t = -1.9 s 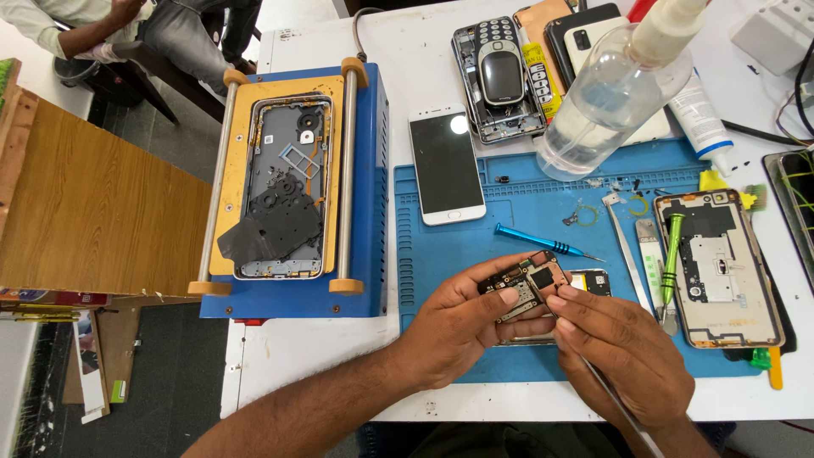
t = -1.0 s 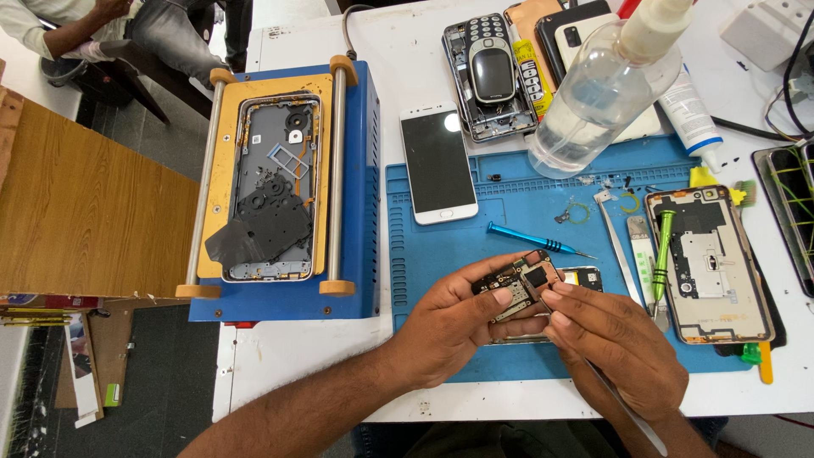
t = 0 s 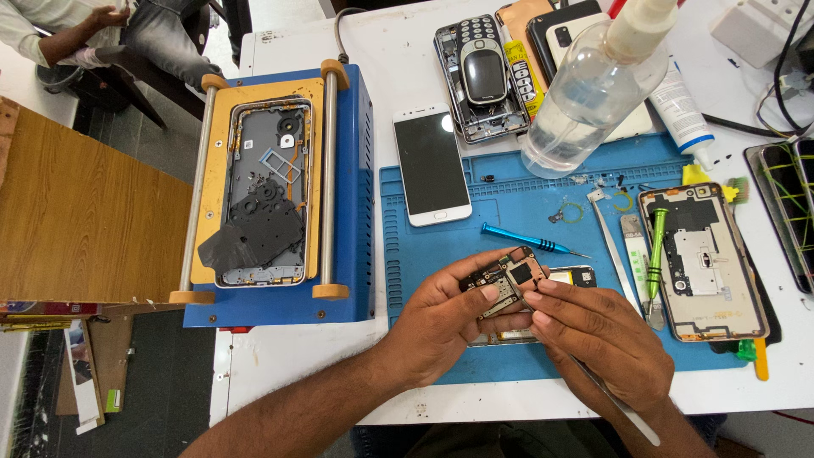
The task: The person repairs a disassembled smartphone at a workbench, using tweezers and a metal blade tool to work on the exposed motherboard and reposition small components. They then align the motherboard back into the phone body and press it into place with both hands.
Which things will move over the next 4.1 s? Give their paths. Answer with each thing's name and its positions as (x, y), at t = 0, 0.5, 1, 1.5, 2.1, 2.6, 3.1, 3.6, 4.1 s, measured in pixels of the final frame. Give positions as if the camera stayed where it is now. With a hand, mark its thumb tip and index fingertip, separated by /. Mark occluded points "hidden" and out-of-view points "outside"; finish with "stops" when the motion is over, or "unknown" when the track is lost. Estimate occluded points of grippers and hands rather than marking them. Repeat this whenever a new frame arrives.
metal blade tool: (589, 369) (601, 371) (587, 370) (587, 371) (584, 372) (580, 370) (581, 373) (613, 355) (607, 340)
left hand: (493, 285)/(522, 256) (493, 286)/(519, 256) (490, 283)/(518, 256) (492, 285)/(519, 258) (493, 286)/(520, 259) (492, 283)/(520, 256) (493, 286)/(520, 258) (472, 263)/(524, 261) (481, 283)/(519, 255)
right hand: (532, 332)/(534, 317) (535, 337)/(543, 318) (528, 332)/(531, 315) (531, 334)/(533, 314) (534, 332)/(537, 319) (529, 331)/(532, 318) (528, 331)/(532, 320) (569, 321)/(566, 289) (563, 314)/(560, 270)

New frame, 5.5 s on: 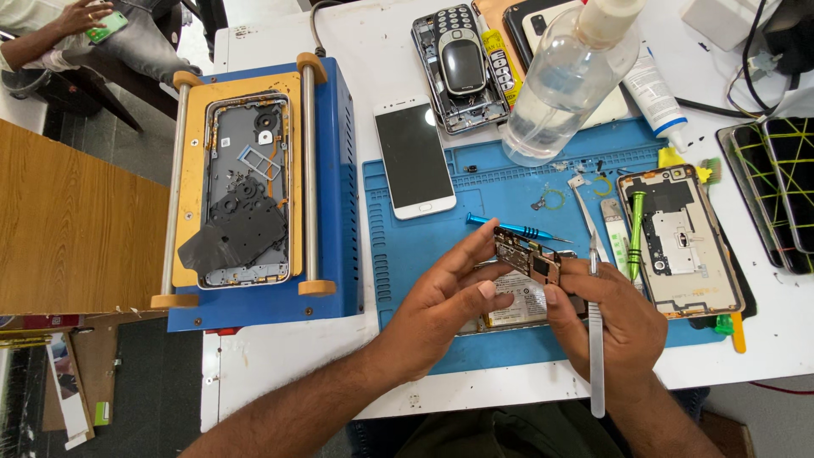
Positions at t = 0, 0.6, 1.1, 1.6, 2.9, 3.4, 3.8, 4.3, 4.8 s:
phone motherboard: (527, 256) (491, 310) (492, 296) (484, 281) (441, 235) (421, 220) (430, 242) (426, 251) (408, 238)
metal blade tool: (595, 324) (573, 340) (568, 323) (607, 330) (573, 245) (592, 278) stops
left hand: (487, 284)/(490, 227) (441, 247)/(527, 276) (444, 248)/(522, 264) (442, 251)/(510, 241) (393, 215)/(454, 202) (402, 217)/(424, 186) (408, 226)/(440, 198) (373, 227)/(442, 202) (348, 225)/(423, 189)
right hand: (548, 288)/(564, 280) (502, 345)/(528, 308) (505, 318)/(529, 284) (572, 299)/(560, 254) (587, 288)/(574, 249) (623, 214)/(615, 184) (694, 284)/(694, 261) (755, 302)/(753, 285) (637, 249)/(634, 233)

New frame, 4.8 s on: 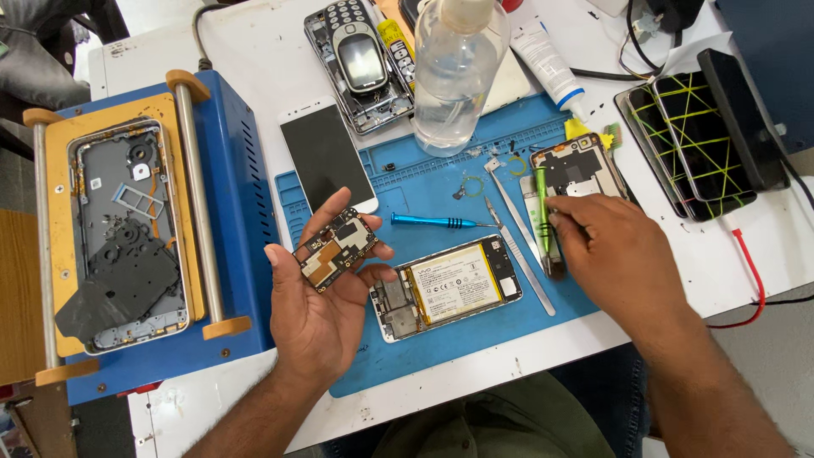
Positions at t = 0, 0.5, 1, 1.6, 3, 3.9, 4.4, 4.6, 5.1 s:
phone motherboard: (336, 249) (351, 256) (346, 246) (334, 233) (342, 241) (374, 237) (413, 261) stops
open phone body with battery: (445, 288) (445, 288) (445, 288) (442, 289) (472, 280) (439, 295) stops
green screwdriver: (542, 214) (504, 199) stops
tiny black phone component: (390, 167) (390, 167) (390, 167) (390, 167) (390, 167) (388, 173) (419, 230) (412, 241) (409, 239)
left hand: (264, 248)/(346, 195) (287, 248)/(366, 205) (279, 244)/(359, 195) (278, 240)/(344, 182) (275, 243)/(353, 187) (371, 237)/(380, 222) (409, 258)/(416, 246) (416, 268)/(424, 252) (420, 270)/(422, 248)
right hand: (564, 220)/(560, 204) (600, 246)/(597, 177) (612, 230)/(600, 172) (475, 319)/(448, 250) (498, 292)/(488, 240) (394, 178)/(405, 173) (438, 235)/(427, 223) (441, 249)/(421, 239) (445, 251)/(414, 229)

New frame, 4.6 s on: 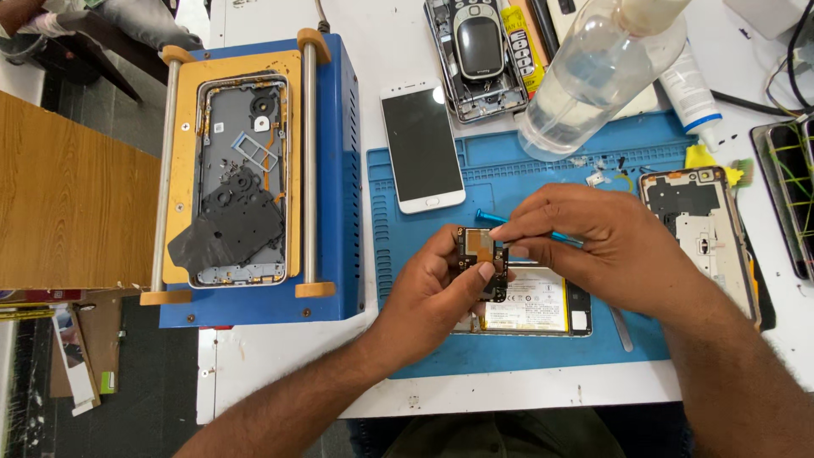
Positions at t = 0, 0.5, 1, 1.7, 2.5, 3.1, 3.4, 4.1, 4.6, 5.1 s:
left hand: (484, 268)/(493, 254) (488, 271)/(493, 249) (494, 271)/(495, 245) (492, 275)/(488, 259) (484, 258)/(482, 266) (486, 263)/(488, 248) (485, 261)/(486, 246) (484, 258)/(485, 257) (475, 252)/(480, 248) (472, 255)/(484, 248)
right hand: (516, 255)/(498, 241) (519, 257)/(493, 228) (528, 243)/(503, 209) (515, 245)/(505, 243) (510, 257)/(498, 250) (512, 251)/(504, 252) (508, 252)/(501, 248) (509, 256)/(505, 258) (505, 257)/(493, 251) (501, 262)/(500, 260)

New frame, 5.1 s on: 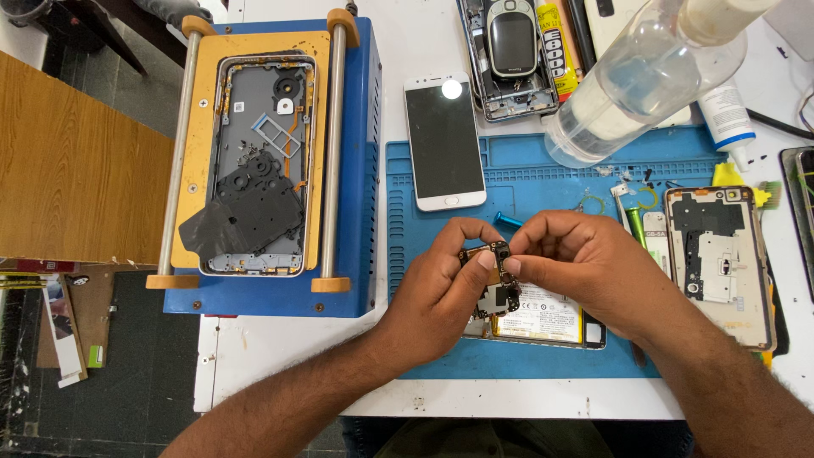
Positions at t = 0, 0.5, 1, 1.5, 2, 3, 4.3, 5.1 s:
phone motherboard: (490, 280) (488, 281) (490, 285) (494, 290) (494, 295) (494, 271) (494, 285) (470, 258)
left hand: (485, 258)/(496, 250) (487, 258)/(495, 249) (487, 249)/(507, 243) (494, 251)/(522, 244) (495, 250)/(529, 230) (491, 262)/(500, 211) (498, 279)/(503, 215) (449, 248)/(481, 216)
right hand: (513, 267)/(512, 264) (519, 267)/(521, 261) (533, 282)/(518, 264) (528, 277)/(523, 263) (523, 285)/(522, 267) (528, 256)/(520, 242) (518, 261)/(508, 259) (490, 297)/(480, 238)

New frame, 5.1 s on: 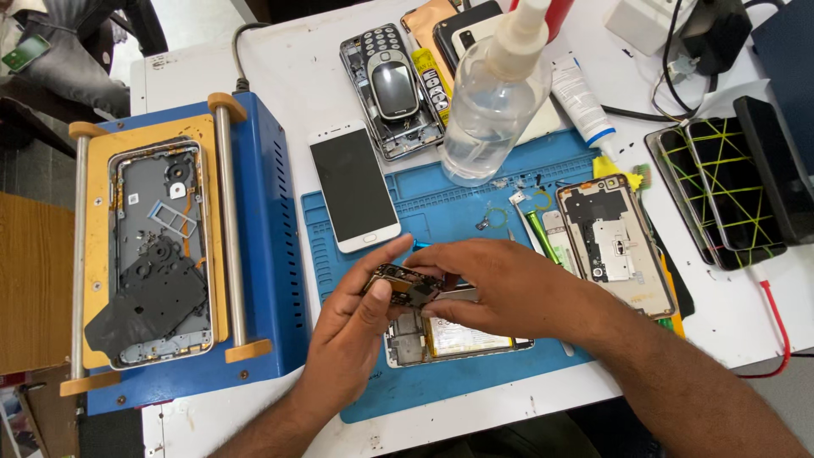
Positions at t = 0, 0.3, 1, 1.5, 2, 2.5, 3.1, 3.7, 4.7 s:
phone motherboard: (406, 286) (402, 300) (503, 391) (465, 410) (386, 355) (385, 325) (405, 327) stops
left hand: (380, 283)/(409, 245) (394, 285)/(417, 278) (490, 412)/(500, 392) (452, 442)/(456, 393) (391, 369)/(371, 314) (385, 327)/(374, 286) (403, 334)/(396, 290) (405, 329)/(397, 288) (403, 325)/(399, 286)
right hand: (434, 320)/(415, 264) (462, 289)/(448, 233) (510, 399)/(508, 378) (486, 425)/(477, 398) (493, 356)/(474, 274) (496, 357)/(470, 275) (494, 363)/(449, 276) (491, 366)/(444, 280) (492, 366)/(452, 288)

